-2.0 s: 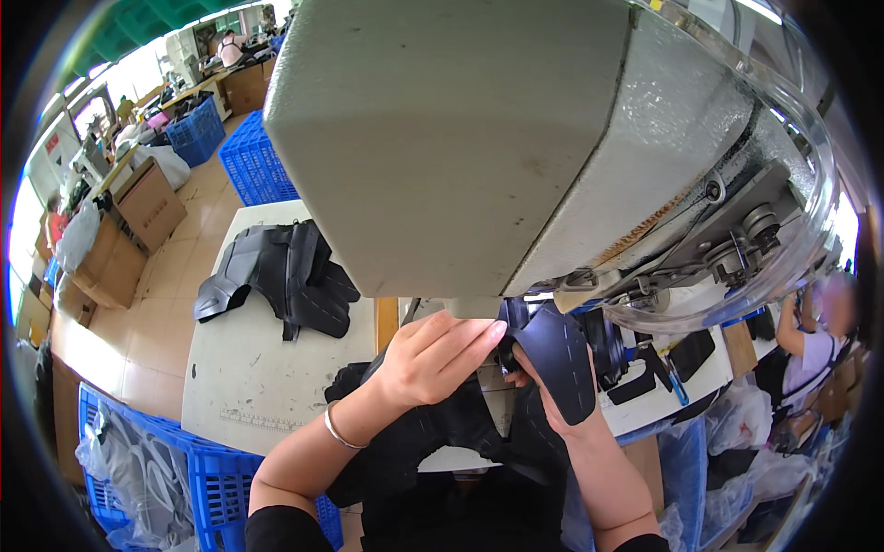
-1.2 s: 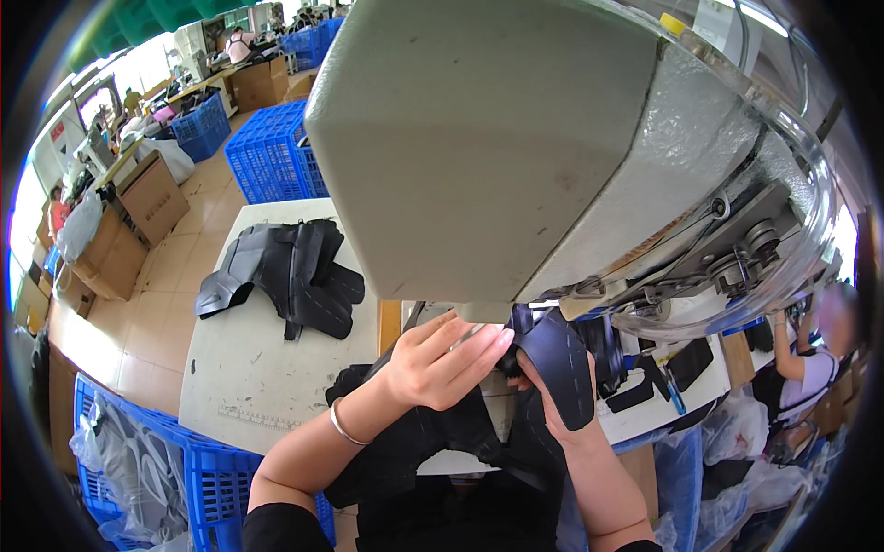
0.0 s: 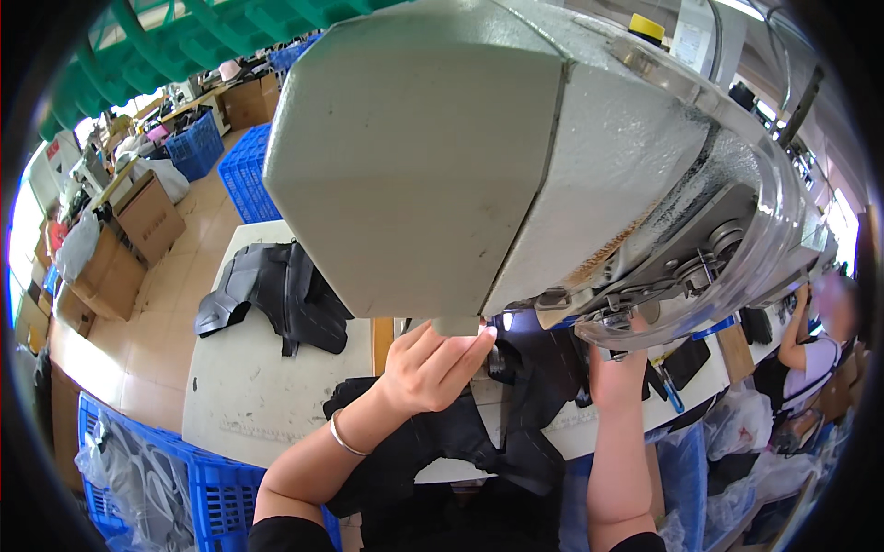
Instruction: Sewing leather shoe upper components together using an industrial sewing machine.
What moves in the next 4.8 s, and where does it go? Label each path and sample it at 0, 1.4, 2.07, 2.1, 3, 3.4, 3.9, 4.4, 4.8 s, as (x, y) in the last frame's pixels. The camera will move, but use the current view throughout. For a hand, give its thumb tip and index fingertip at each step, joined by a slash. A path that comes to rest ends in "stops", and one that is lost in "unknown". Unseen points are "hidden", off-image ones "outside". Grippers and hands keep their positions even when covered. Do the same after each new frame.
black leather shoe upper with zipper: (532, 335) (535, 333) (534, 331) (535, 332) (522, 354) stops
left hand: (473, 340)/(487, 330) (468, 339)/(485, 323) (467, 339)/(482, 322) (467, 339)/(482, 321) (467, 361)/(480, 350) (479, 355)/(497, 334) (467, 336)/(489, 336) (478, 355)/(494, 334) (472, 337)/(488, 333)
right hand: (596, 322)/(596, 298) (509, 342)/(493, 365) (505, 334)/(489, 359) (506, 333)/(490, 358) (552, 367)/(565, 337) (563, 342)/(546, 326) (548, 350)/(540, 328) (557, 348)/(548, 330) (554, 352)/(541, 323)

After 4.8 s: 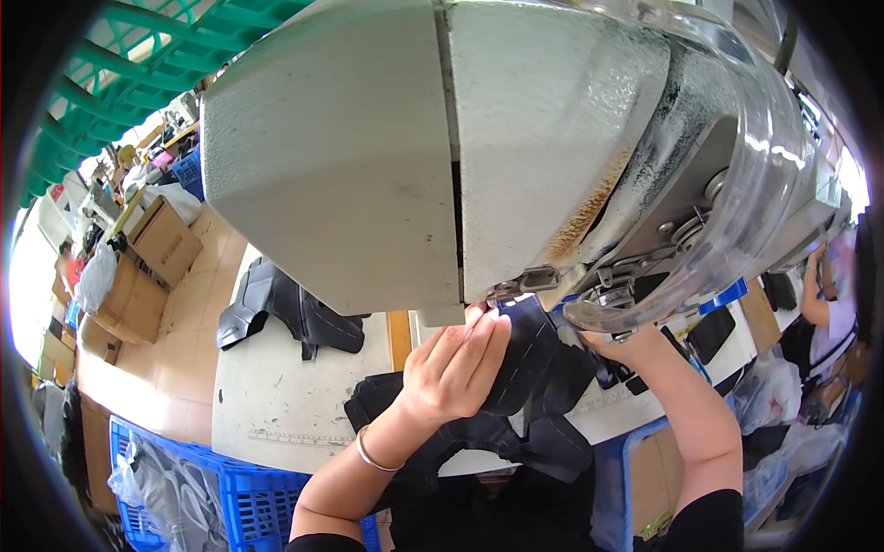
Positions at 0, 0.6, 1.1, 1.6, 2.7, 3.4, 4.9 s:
black leather shoe upper with zipper: (528, 341) (525, 335) (524, 334) (520, 336) (557, 375) (521, 391) (520, 386)
left hand: (480, 326)/(495, 321) (484, 326)/(495, 312) (484, 335)/(495, 312) (487, 349)/(494, 313) (536, 383)/(544, 344) (510, 372)/(510, 347) (479, 348)/(492, 338)
right hand: (568, 335)/(554, 306) (566, 322)/(544, 307) (571, 316)/(549, 307) (596, 317)/(592, 311) (555, 440)/(555, 425) (520, 344)/(529, 343) (530, 341)/(538, 346)

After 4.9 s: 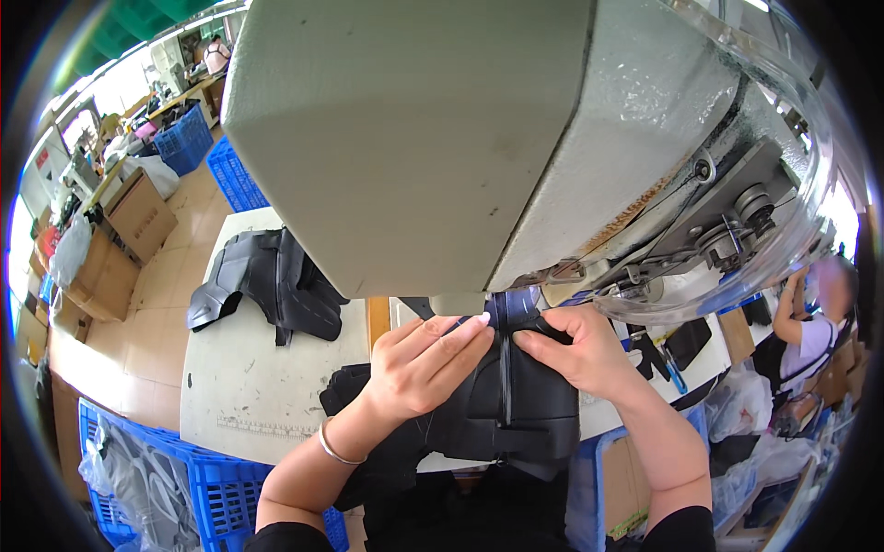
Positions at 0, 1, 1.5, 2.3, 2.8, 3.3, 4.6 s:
black leather shoe upper with zipper: (508, 382) (508, 369) (510, 364) (512, 367) (512, 363) (511, 359) (546, 347)
left hand: (467, 341)/(482, 331) (459, 331)/(472, 311) (459, 338)/(481, 319) (464, 337)/(481, 320) (464, 329)/(482, 312) (464, 325)/(483, 308) (516, 353)/(498, 310)
right hand: (520, 336)/(526, 342) (518, 320)/(517, 293) (518, 314)/(514, 292) (522, 321)/(522, 293) (526, 318)/(521, 296) (528, 312)/(532, 295) (526, 398)/(538, 376)

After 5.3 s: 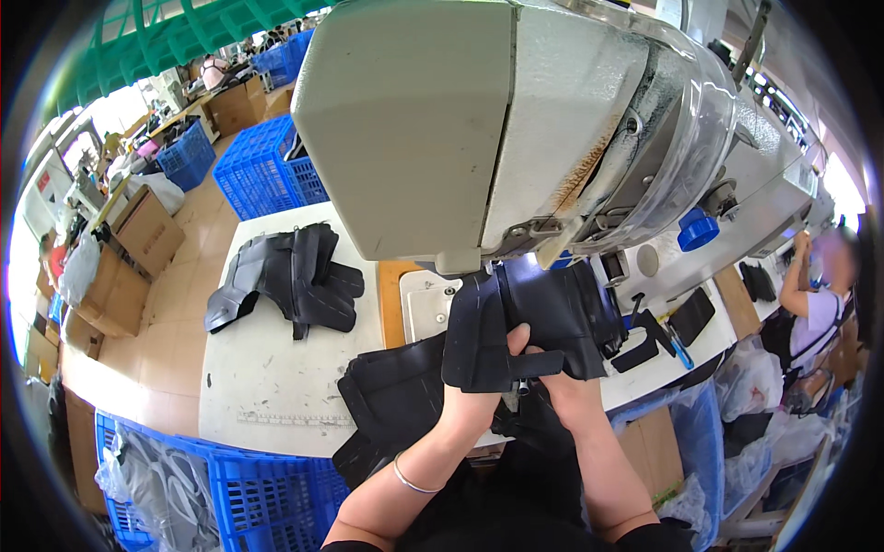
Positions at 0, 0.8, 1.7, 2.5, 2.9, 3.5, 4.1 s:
left hand: (518, 338)/(503, 308) (466, 337)/(485, 302) (480, 329)/(493, 312) (516, 311)/(513, 309) (472, 323)/(488, 292) (482, 323)/(491, 305) (484, 322)/(493, 308)
right hand: (534, 353)/(534, 333) (525, 360)/(521, 353) (529, 357)/(525, 355) (528, 360)/(534, 343) (529, 357)/(530, 356) stops

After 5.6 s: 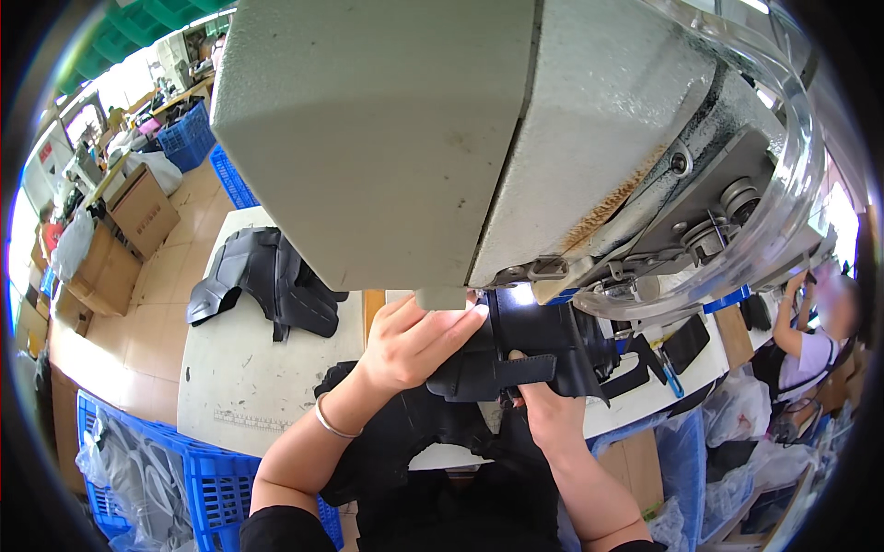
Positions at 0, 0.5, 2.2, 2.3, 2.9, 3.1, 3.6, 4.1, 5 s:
black leather shoe upper with zipper: (517, 338) (520, 330) (527, 324) (527, 322) (525, 317) (526, 315) (522, 309) (518, 304) (511, 303)
left hand: (460, 330)/(475, 311) (464, 356)/(478, 341) (462, 342)/(475, 331) (461, 340)/(475, 328) (457, 334)/(472, 316) (456, 334)/(471, 313) (463, 337)/(477, 316) (463, 331)/(477, 310) (466, 329)/(475, 319)
right hand: (509, 373)/(504, 352) (515, 351)/(522, 337) (511, 336)/(514, 326) (510, 333)/(513, 325) (509, 339)/(501, 337) (510, 329)/(504, 329) (514, 316)/(507, 321) (517, 336)/(517, 343) (510, 333)/(511, 336)

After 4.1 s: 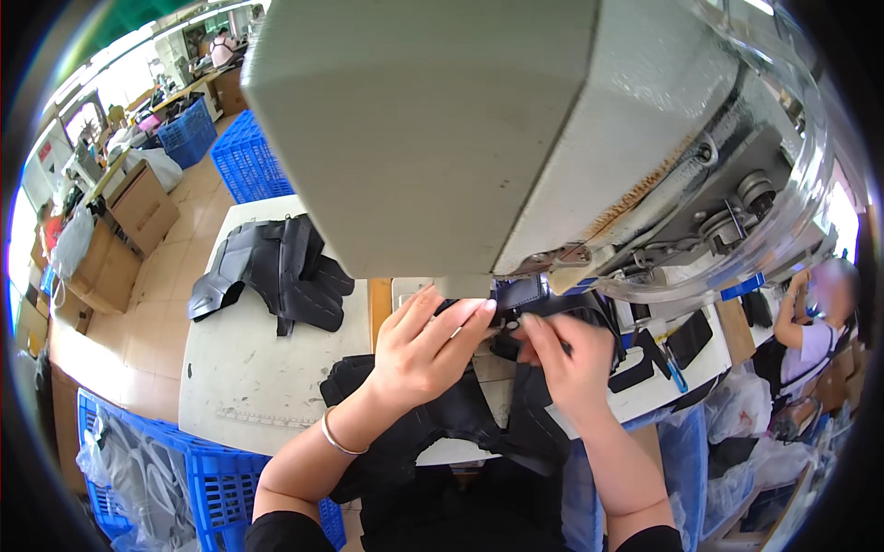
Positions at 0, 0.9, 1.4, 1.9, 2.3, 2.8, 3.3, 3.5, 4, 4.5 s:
black leather shoe upper with zipper: (528, 297) (521, 296) (520, 293) (513, 289) (508, 287) (502, 287) (463, 283) (449, 282) (416, 278) (422, 394)
left hand: (472, 324)/(487, 303) (476, 323)/(485, 312) (479, 321)/(486, 307) (476, 315)/(487, 300) (468, 309)/(486, 293) (470, 303)/(483, 293) (463, 294)/(469, 288) (460, 300)/(464, 292) (387, 269)/(398, 252) (349, 426)/(369, 396)
right hand: (526, 329)/(526, 336) (519, 327)/(521, 329) (523, 326)/(527, 327) (523, 317)/(524, 312) (523, 312)/(522, 302) (529, 305)/(522, 297) (520, 290)/(519, 284) (521, 289)/(518, 281) (479, 383)/(489, 350) (471, 401)/(456, 377)

